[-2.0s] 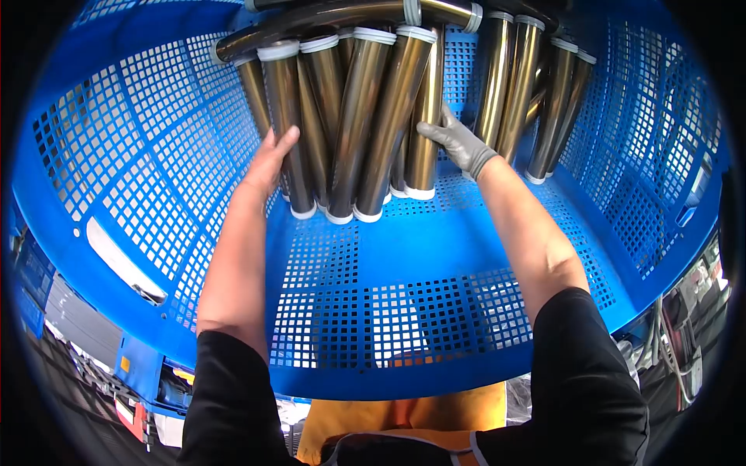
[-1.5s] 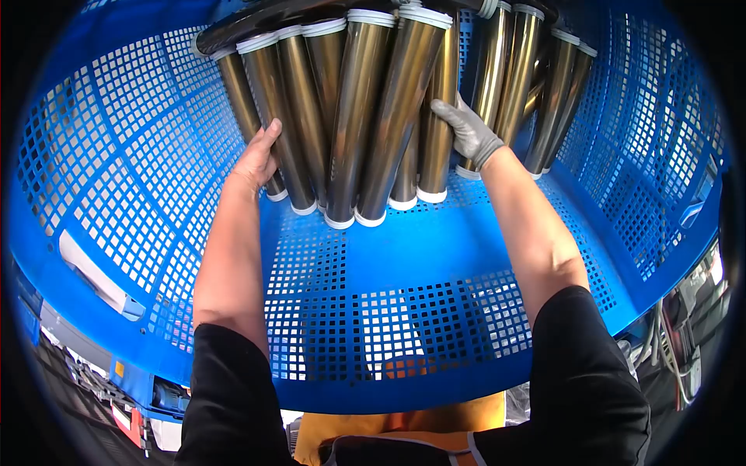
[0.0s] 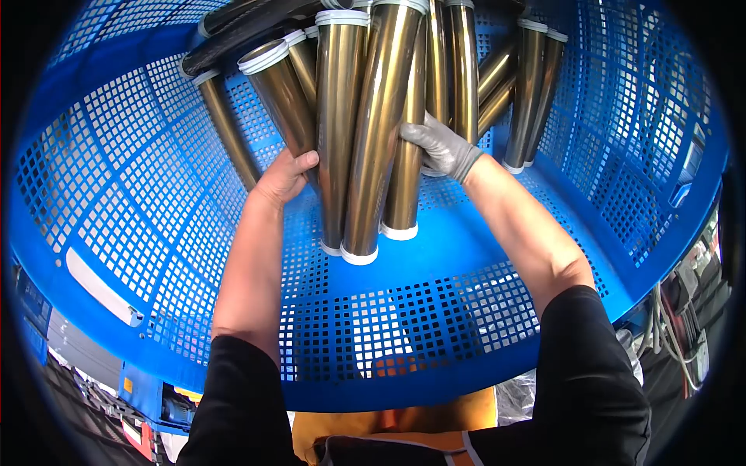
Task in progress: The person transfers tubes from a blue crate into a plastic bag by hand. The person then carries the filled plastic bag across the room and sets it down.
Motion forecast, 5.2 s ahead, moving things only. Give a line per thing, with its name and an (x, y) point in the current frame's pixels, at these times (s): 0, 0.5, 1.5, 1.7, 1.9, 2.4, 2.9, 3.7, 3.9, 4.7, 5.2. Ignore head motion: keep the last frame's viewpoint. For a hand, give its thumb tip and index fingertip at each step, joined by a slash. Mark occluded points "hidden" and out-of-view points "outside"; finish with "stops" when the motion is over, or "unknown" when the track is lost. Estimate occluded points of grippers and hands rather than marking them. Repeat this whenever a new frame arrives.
bunch of bronze tubes with white caps: (359, 128) (393, 191) outside (555, 456) (556, 423) (561, 409) (564, 405) (567, 415) stops
clear plastic bag of tubes: (516, 397) (516, 397) (516, 397) (516, 397) (516, 397) (516, 397) (516, 397) (540, 359) (539, 354) (561, 374) (559, 375)
left hand: (315, 154)/(327, 130) (326, 391)/(340, 220) outside outside outside/(549, 447) (557, 452)/(543, 433) (555, 449)/(532, 435) (637, 386)/(632, 368) (644, 375)/(647, 359) (652, 417)/(654, 407) (626, 424)/(639, 407)
right hand: (405, 125)/(381, 111) (557, 364)/(500, 173) outside outside (579, 456)/(580, 434) (572, 450)/(608, 421) (569, 444)/(602, 428) (573, 444)/(602, 427) (573, 443)/(601, 427) (597, 383)/(599, 377) (574, 406)/(575, 399)

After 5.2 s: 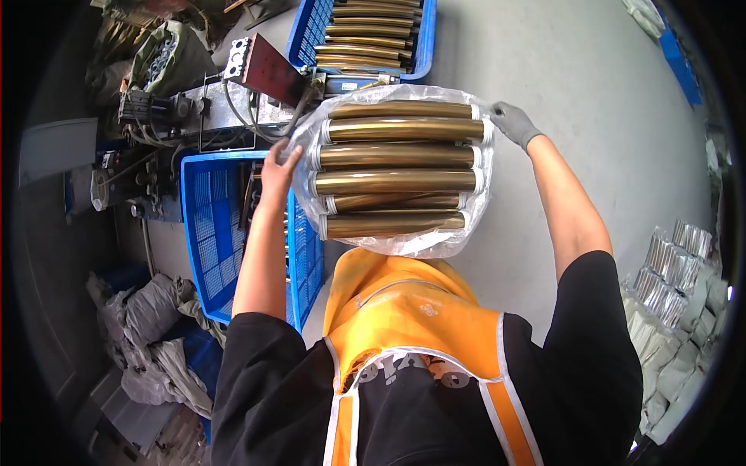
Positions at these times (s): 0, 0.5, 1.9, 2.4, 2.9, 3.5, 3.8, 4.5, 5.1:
clear plastic bag of tubes: (394, 170) (392, 171) (397, 184) (398, 217) (385, 207) (394, 190) (400, 191) (401, 195) (392, 221)
left hand: (298, 149)/(287, 143) (289, 189)/(292, 187) (275, 223)/(290, 235) (293, 244)/(307, 254) (276, 228)/(292, 239) (286, 222)/(291, 226) (290, 208)/(296, 193) (275, 210)/(301, 193) (262, 226)/(287, 236)
right hand: (490, 118)/(492, 114) (485, 126)/(481, 132) (510, 194)/(514, 204) (509, 233)/(519, 217) (405, 194)/(394, 140) (421, 207)/(422, 159) (516, 222)/(535, 207) (513, 190)/(505, 193) (537, 181)/(515, 184)

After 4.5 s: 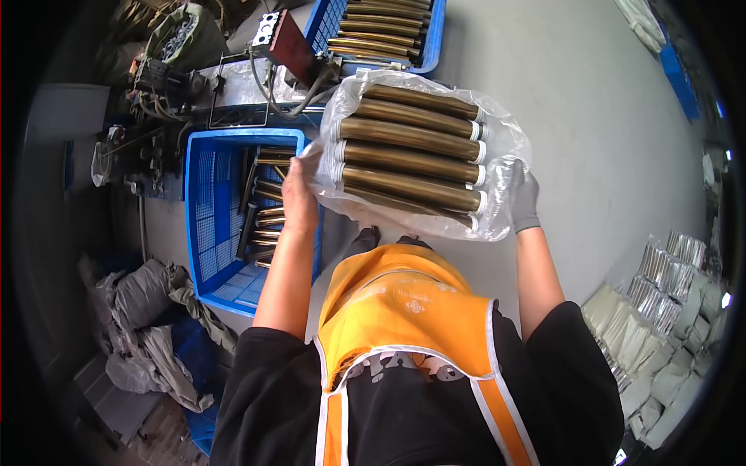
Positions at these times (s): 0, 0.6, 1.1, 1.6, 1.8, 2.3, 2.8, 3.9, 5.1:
bunch of bronze tubes with white caps: hidden hidden hidden hidden hidden (275, 205) (275, 205) (273, 211) (243, 231)
clear plastic bag of tubes: (414, 157) (409, 169) (396, 170) (400, 170) (401, 165) (387, 151) stops
left hand: (294, 158)/(319, 149) (282, 168)/(304, 182) (383, 218)/(379, 180) (393, 209)/(395, 202) (391, 204)/(393, 199) (291, 271)/(288, 261) (240, 254)/(234, 249) (259, 222)/(259, 232) (236, 241)/(248, 236)
right hand: (516, 163)/(507, 168) (538, 146)/(518, 150) (448, 114)/(451, 76) (419, 111)/(415, 108) (424, 82)/(424, 74) (245, 246)/(237, 237) (268, 180)/(272, 173) (267, 204)/(269, 190) (228, 221)/(238, 215)

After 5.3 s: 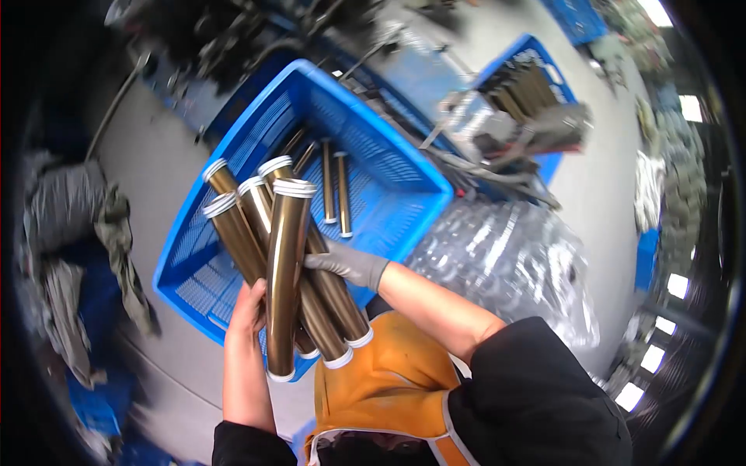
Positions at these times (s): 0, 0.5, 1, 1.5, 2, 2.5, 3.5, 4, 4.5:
bunch of bronze tubes with white caps: (289, 268) (591, 368) (599, 370) (573, 326) (565, 313) (580, 317) (578, 310) (578, 310) (571, 307)
clear plastic bag of tubes: (507, 268) (507, 268) (507, 268) (507, 268) (507, 268) (530, 293) (518, 291) (509, 285) (520, 288)
left hand: (261, 282)/(271, 258) (592, 363)/(576, 339) (606, 377)/(589, 356) (568, 336)/(552, 328) (550, 337)/(527, 330) (560, 352)/(552, 344) (559, 247)/(571, 226) (546, 216)/(540, 209) (574, 210)/(557, 209)
right hand: (306, 261)/(292, 230) (633, 356)/(603, 344) (626, 361)/(605, 359) (599, 327)/(584, 286) (571, 332)/(585, 286) (572, 332)/(591, 304) (575, 316)/(590, 289) (575, 316)/(590, 288) (585, 291)/(598, 272)

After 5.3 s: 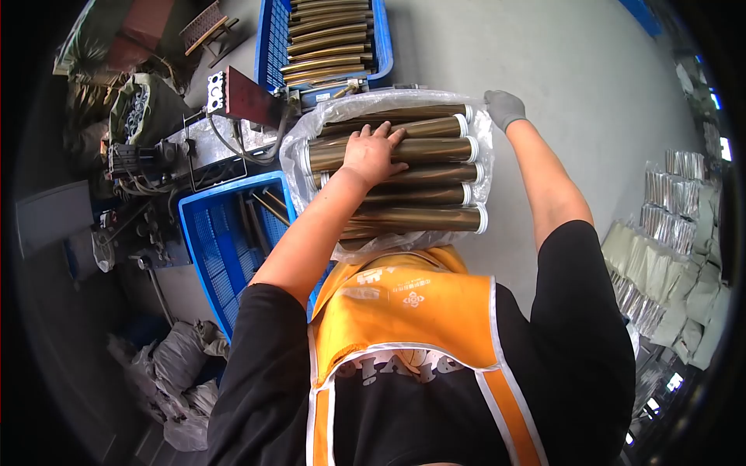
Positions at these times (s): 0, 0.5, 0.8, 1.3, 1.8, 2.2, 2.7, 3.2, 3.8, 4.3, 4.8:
bunch of bronze tubes with white caps: (396, 169) (400, 173) (400, 175) (400, 182) (402, 187) (402, 183) hidden hidden hidden hidden hidden
clear plastic bag of tubes: (388, 172) (389, 175) (393, 172) (395, 177) (410, 183) (411, 185) (403, 174) (389, 176) (377, 176) (384, 180) (394, 194)
left hand: (401, 167)/(401, 129) (397, 155)/(404, 123) (388, 169)/(403, 141) (399, 214)/(416, 188) (419, 240)/(440, 224) (415, 237)/(426, 213) (313, 213)/(300, 208) (287, 231)/(290, 231) (282, 224)/(278, 217) (383, 277)/(391, 247) (390, 263)/(386, 253)
right hand: (481, 105)/(485, 100) (490, 130)/(492, 124) (489, 135)/(481, 121) (500, 192)/(495, 190) (518, 214)/(516, 211) (526, 228)/(525, 228) (502, 186)/(507, 177) (405, 186)/(399, 150) (390, 131)/(385, 105) (406, 90)/(399, 70) (398, 118)/(395, 115)

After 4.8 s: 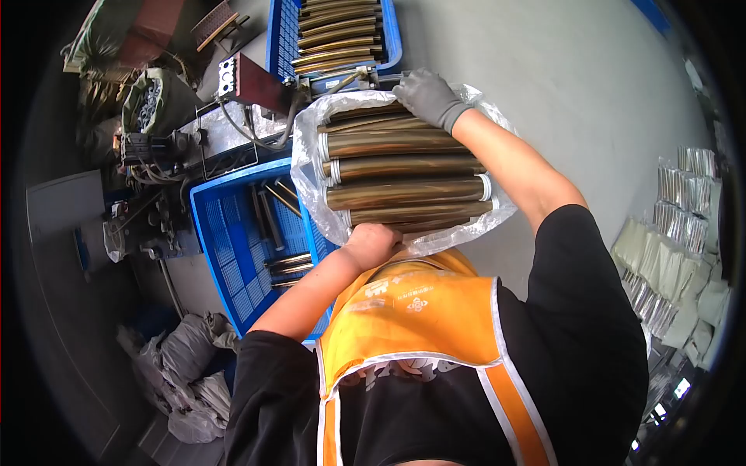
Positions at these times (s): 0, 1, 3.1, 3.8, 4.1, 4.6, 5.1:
clear plastic bag of tubes: (402, 172) (408, 160) (574, 186) (688, 262) (687, 272) (682, 273) (674, 272)
left hand: (398, 243)/(395, 232) (292, 178)/(289, 165) (570, 160)/(556, 144) (695, 216)/(690, 217) (698, 235)/(694, 236) (693, 246)/(691, 245) (687, 248)/(684, 248)
right hand: (404, 96)/(401, 94) (515, 165)/(514, 155) (628, 207)/(621, 210) (681, 308)/(679, 301) (678, 315)/(676, 309) (675, 311)/(673, 306) (669, 304)/(667, 300)

